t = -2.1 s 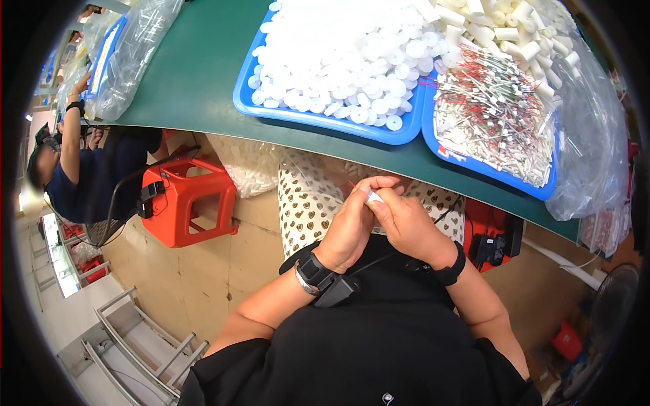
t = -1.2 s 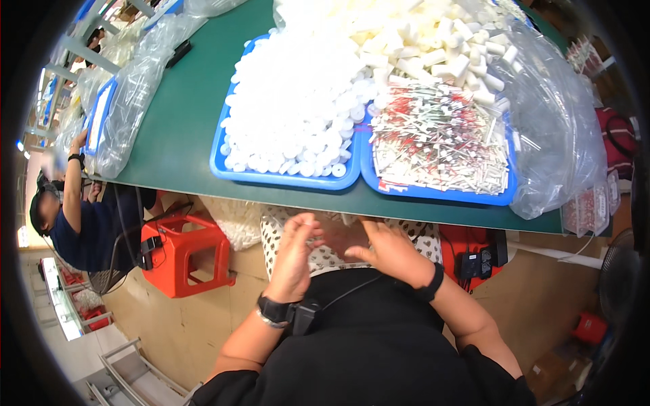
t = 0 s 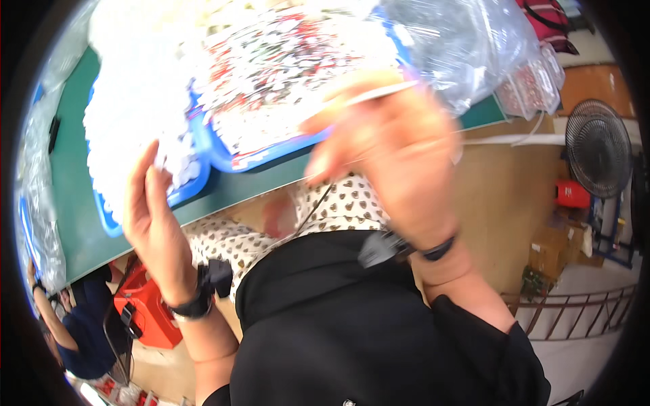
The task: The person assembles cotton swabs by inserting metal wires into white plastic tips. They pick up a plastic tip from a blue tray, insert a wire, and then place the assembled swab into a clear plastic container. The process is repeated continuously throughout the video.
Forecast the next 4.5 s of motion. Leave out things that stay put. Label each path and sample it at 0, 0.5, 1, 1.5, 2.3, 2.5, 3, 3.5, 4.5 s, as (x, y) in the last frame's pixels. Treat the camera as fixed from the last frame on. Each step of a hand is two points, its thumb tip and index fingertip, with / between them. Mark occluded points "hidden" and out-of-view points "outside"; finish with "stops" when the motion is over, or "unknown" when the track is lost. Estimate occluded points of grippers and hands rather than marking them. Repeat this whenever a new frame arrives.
white plastic disc cap: hidden (216, 197) (218, 194) (231, 194) (207, 190) (210, 190) (238, 179) (243, 181) (217, 162)
wired stem with white sleeve: (378, 93) (260, 182) (264, 178) (259, 197) (230, 190) (238, 193) (268, 188) (272, 190) (246, 159)
left hand: (153, 173)/(148, 148) (192, 201)/(217, 183) (195, 193)/(224, 179) (215, 199)/(233, 182) (196, 199)/(213, 181) (195, 197)/(214, 176) (221, 185)/(243, 164) (227, 184)/(248, 164) (203, 170)/(218, 147)
right hand: (339, 104)/(320, 89) (249, 194)/(242, 184) (259, 186)/(256, 176) (249, 201)/(248, 192) (251, 177)/(242, 162) (272, 129)/(269, 118) (281, 117)/(244, 75) (297, 84)/(259, 62) (283, 151)/(280, 145)

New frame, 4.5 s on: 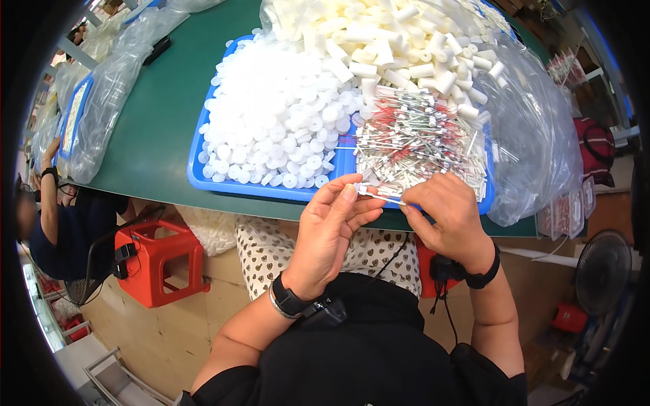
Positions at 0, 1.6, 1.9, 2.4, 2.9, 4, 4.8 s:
white plastic disc cap: (357, 188) (362, 203) (382, 208) (375, 207) (393, 225) (373, 232) (345, 232)
wired stem with white sleeve: (383, 198) (380, 224) (398, 229) (392, 227) (405, 248) hidden hidden
white foam cylinder: hidden (469, 111) (466, 116) (472, 112) (416, 221) (382, 245) (364, 239)
left hand: (348, 188)/(359, 176) (353, 200)/(373, 193) (372, 206)/(390, 200) (367, 203)/(385, 199) (387, 233)/(404, 218) (370, 235)/(378, 216) (362, 233)/(373, 226)
right hand: (408, 205)/(413, 201) (487, 115)/(488, 110) (474, 128)/(478, 115) (475, 117)/(478, 107) (420, 219)/(402, 207) (391, 240)/(391, 232) (480, 140)/(489, 127)

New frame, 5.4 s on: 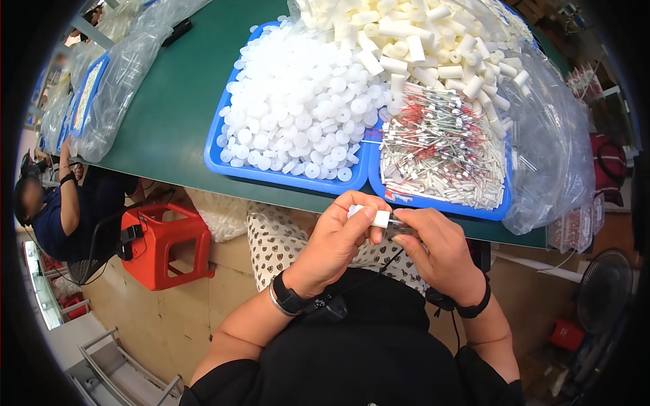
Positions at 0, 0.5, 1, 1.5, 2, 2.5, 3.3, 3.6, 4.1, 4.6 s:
white plastic disc cap: (353, 211) (368, 234) (368, 227) (358, 231) (356, 223) (345, 213) (342, 233) hidden hidden hidden
white foam cylinder: (377, 217) (384, 236) (384, 234) (365, 232) (364, 227) (357, 222) (347, 238) hidden hidden hidden
clear plastic tube: (400, 228) (401, 242) (392, 237) hidden hidden hidden hidden hidden hidden hidden
wired stem with white sleeve: hidden hidden hidden hidden hidden hidden hidden hidden (400, 169) (435, 134)
left hand: (371, 208)/(380, 210) (392, 240)/(397, 213) (364, 208)/(395, 192) (357, 217)/(382, 197) (344, 204)/(376, 184) (329, 205)/(369, 192) (335, 230)/(359, 235) (351, 251)/(362, 258) (352, 165)/(354, 157) (355, 165)/(367, 159)
right hand: (400, 239)/(403, 217) (391, 248)/(394, 228) (374, 240)/(381, 217) (365, 236)/(367, 221) (358, 233)/(361, 215) (350, 227)/(352, 214) (341, 246)/(349, 233) (367, 248)/(375, 237) (399, 177)/(408, 170) (435, 140)/(426, 136)

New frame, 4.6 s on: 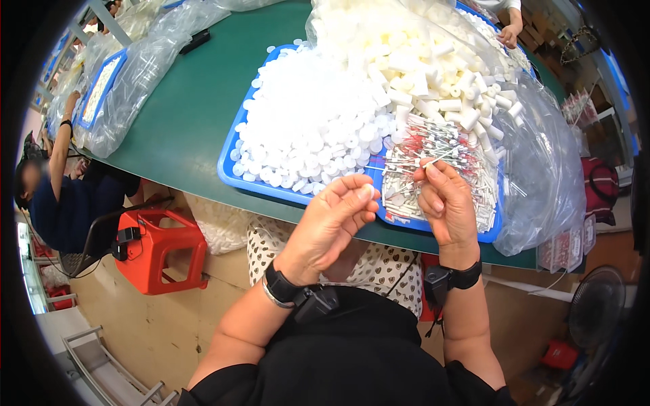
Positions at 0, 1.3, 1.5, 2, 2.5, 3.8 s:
white plastic disc cap: (370, 190) (379, 202) (381, 203) (387, 212) (370, 198) (384, 199)
wired stem with white sleeve: (433, 161) (410, 206) (394, 210) (393, 214) (391, 209) (405, 208)
left hand: (361, 187)/(371, 182) (367, 195)/(379, 201) (370, 198)/(381, 200) (379, 212)/(389, 211) (361, 194)/(371, 194) (378, 198)/(388, 196)
right hand: (433, 167)/(424, 164) (398, 210)/(393, 196) (397, 217)/(395, 207) (397, 218)/(389, 238) (440, 215)/(444, 209) (425, 217)/(429, 213)

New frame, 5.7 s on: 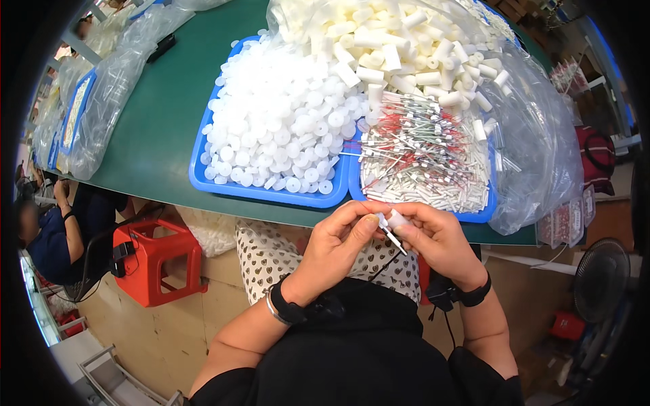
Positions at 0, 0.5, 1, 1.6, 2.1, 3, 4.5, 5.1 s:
white plastic disc cap: (380, 218) (379, 227) (385, 228) (354, 221) (347, 220) (365, 237) (342, 230) (328, 242)
wired stem with white sleeve: (393, 239) (390, 252) (391, 247) (391, 240) (387, 223) hidden hidden hidden
white foam cylinder: (397, 219) (391, 238) (393, 242) (374, 231) (369, 221) (372, 239) (353, 239) (333, 252)
clear plastic tube: hidden hidden hidden (482, 129) (387, 232) hidden hidden hidden
left hand: (375, 218)/(388, 211) (372, 219)/(387, 222) (388, 247)/(395, 217) (369, 216)/(381, 216) (369, 214)/(371, 208) (359, 220)/(385, 200) (324, 219)/(365, 205) (316, 231)/(347, 223)
right hand: (399, 226)/(388, 215) (395, 243)/(387, 230) (401, 248)/(404, 238) (485, 142)/(488, 126) (393, 240)/(392, 216) (365, 244)/(366, 225) (341, 245)/(346, 232) (334, 245)/(325, 254)

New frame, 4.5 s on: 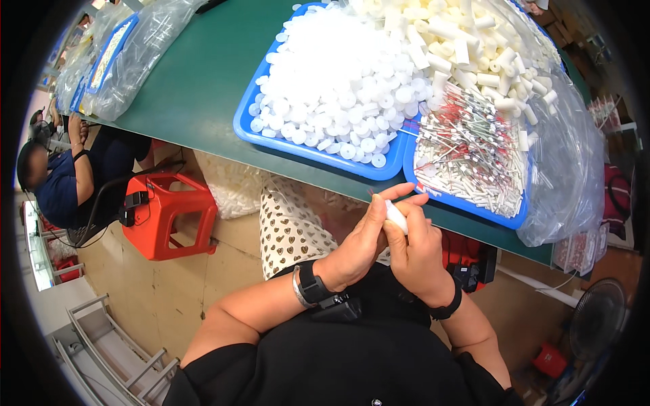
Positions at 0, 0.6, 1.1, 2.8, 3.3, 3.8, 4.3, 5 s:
white plastic disc cap: (388, 206) (369, 218) (359, 222) hidden hidden hidden hidden hidden
white foam cylinder: (397, 217) (371, 228) (366, 227) hidden hidden hidden hidden hidden
white plastic disc cap: hidden hidden hidden (397, 172) (392, 180) (395, 182) (399, 186) (404, 192)
wired stem with white sleeve: hidden hidden hidden (453, 179) (422, 197) (428, 196) (427, 200) (427, 206)
left hand: (375, 191)/(412, 187) (360, 203)/(390, 201) (350, 207)/(375, 210) (396, 176)/(398, 147) (375, 170)/(404, 174) (383, 176)/(404, 177) (393, 183)/(407, 182) (399, 189)/(412, 188)
right hand: (385, 222)/(392, 209) (375, 221)/(362, 230) (359, 233)/(362, 218) (449, 187)/(460, 177) (429, 208)/(434, 199) (434, 208)/(440, 200) (438, 213)/(441, 203) (434, 214)/(440, 215)

